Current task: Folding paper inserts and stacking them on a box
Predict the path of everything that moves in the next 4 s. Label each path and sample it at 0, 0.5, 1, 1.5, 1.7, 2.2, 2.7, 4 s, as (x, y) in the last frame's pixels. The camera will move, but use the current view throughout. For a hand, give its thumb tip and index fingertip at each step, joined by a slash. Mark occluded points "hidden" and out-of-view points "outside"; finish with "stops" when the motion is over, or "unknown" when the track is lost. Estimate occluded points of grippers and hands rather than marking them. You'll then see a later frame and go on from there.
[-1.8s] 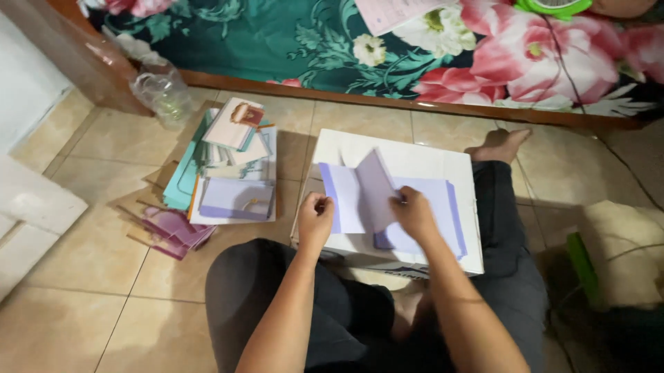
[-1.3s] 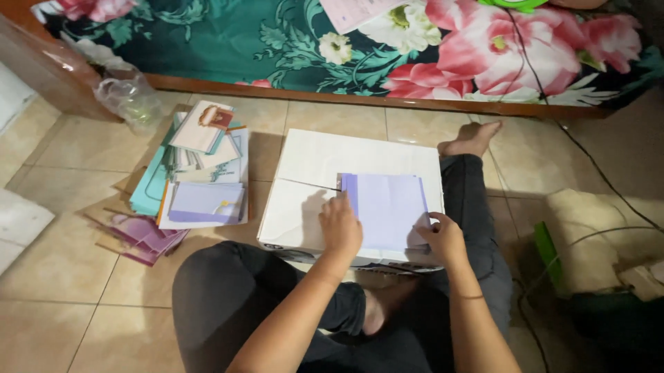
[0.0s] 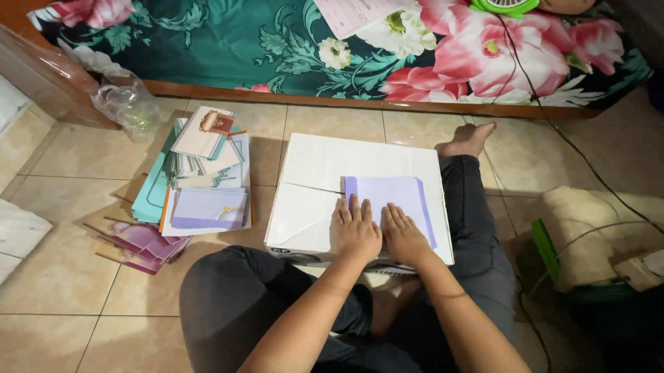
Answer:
stack of folded lavender cards: (210, 207) (210, 207) (210, 207) (210, 207) (210, 207) (200, 217) (208, 211) (334, 156)
left hand: (372, 225)/(365, 202) (370, 224)/(363, 202) (372, 227)/(365, 205) (336, 231)/(337, 221) (264, 201)/(264, 191) (216, 213)/(205, 233) (222, 219)/(219, 230) (324, 179)/(310, 162)
right hand: (385, 232)/(387, 209) (381, 228)/(385, 206) (400, 212)/(417, 195) (359, 219)/(369, 202) (312, 207)/(317, 192) (222, 209)/(227, 194) (223, 211)/(237, 204) (342, 194)/(346, 175)

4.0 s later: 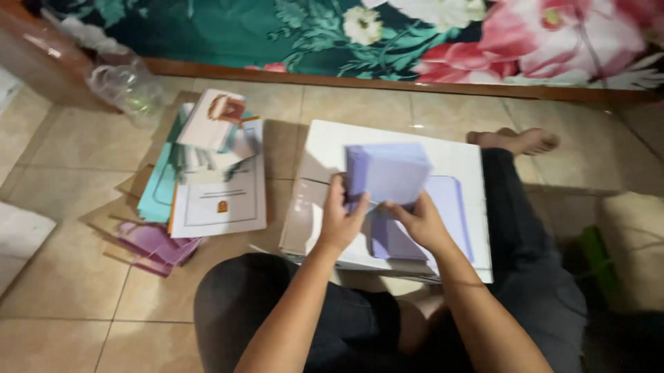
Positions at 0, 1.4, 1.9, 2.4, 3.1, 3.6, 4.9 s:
stack of folded lavender cards: (387, 174) (321, 218) (320, 226) stops
lavender paper insert: hidden (320, 210) (316, 204) (424, 215) (438, 230) (429, 231) (428, 228)
left hand: (371, 196)/(354, 176) (312, 220)/(297, 211) (294, 217)/(291, 219) (383, 222)/(379, 216) (430, 259)/(420, 231) (431, 266)/(420, 233) (407, 252)/(396, 223)
right hand: (388, 211)/(393, 189) (330, 232)/(351, 216) (334, 228)/(351, 208) (461, 241)/(463, 234) (481, 255)/(489, 234) (452, 260)/(454, 231) (424, 262)/(426, 234)

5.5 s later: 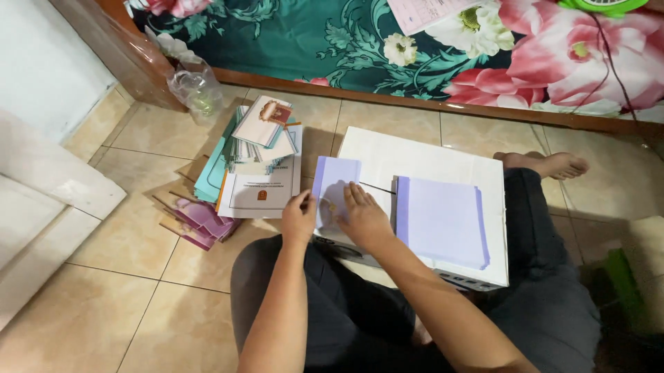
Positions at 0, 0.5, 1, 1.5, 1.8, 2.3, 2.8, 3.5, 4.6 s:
stack of folded lavender cards: (335, 191) (335, 191) (335, 191) (335, 191) (335, 191) (350, 188) (345, 200) stops
lavender paper insert: (336, 190) (343, 183) (348, 188) (442, 207) (444, 222) (442, 223) (439, 223) stops
lavender paper insert: hidden hidden hidden (340, 196) (340, 196) (364, 195) (350, 199) stops
left hand: (314, 198)/(310, 193) (324, 201)/(324, 185) (330, 198)/(329, 189) (399, 215)/(394, 214) (407, 221)/(403, 218) (346, 197)/(340, 198) (417, 224)/(423, 212) (425, 237)/(427, 221) (416, 226)/(406, 206)
right hand: (338, 218)/(347, 187) (330, 225)/(346, 194) (367, 206)/(370, 184) (486, 235)/(480, 243) (482, 244)/(480, 249) (481, 241)/(478, 244) (477, 243)/(478, 245) (431, 207)/(440, 185) (463, 233)/(477, 219)

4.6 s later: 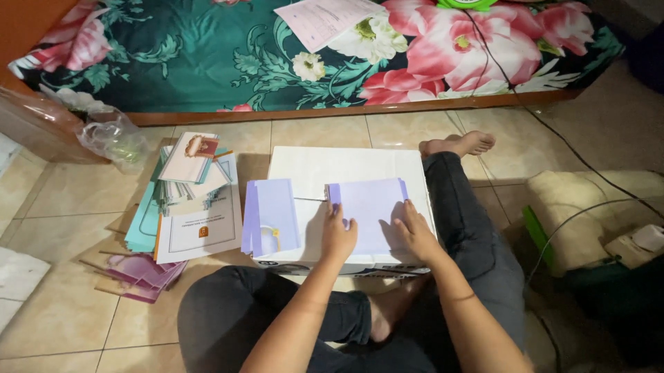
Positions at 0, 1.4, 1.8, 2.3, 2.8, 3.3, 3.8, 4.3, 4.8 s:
stack of open lavender sheets: (370, 216) (385, 202) (376, 208) (371, 207) (380, 209) (381, 209) (376, 214) (373, 220) (372, 219)
lavender paper insert: (370, 214) (387, 204) (380, 212) (375, 210) (384, 212) (384, 214) (377, 215) (375, 221) (370, 220)
left hand: (352, 223)/(340, 206) (357, 200)/(345, 180) (351, 208)/(353, 183) (345, 205)/(329, 198) (354, 213)/(341, 190) (357, 217)/(350, 199) (357, 207)/(340, 200) (365, 221)/(359, 202) (360, 223)/(357, 205)
right hand: (395, 219)/(405, 202) (409, 209)/(413, 202) (409, 215)/(440, 174) (405, 207)/(422, 185) (415, 217)/(419, 191) (408, 216)/(412, 197) (402, 208)/(408, 196) (394, 213)/(407, 204) (374, 220)/(383, 201)

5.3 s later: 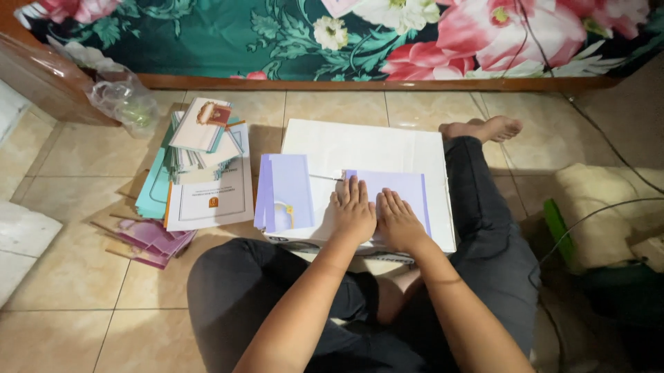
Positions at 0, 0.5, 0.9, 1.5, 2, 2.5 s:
lavender paper insert: (287, 192) (287, 192) (283, 183) (392, 188) (389, 200) (389, 202)
left hand: (371, 203)/(362, 183) (318, 199)/(315, 178) (275, 200)/(260, 190) (382, 201)/(382, 207) (352, 201)/(346, 184) (364, 206)/(356, 191)
right hand: (380, 219)/(383, 195) (365, 207)/(374, 191) (306, 206)/(308, 194) (386, 208)/(406, 194) (419, 224)/(431, 199) (420, 228)/(435, 202)

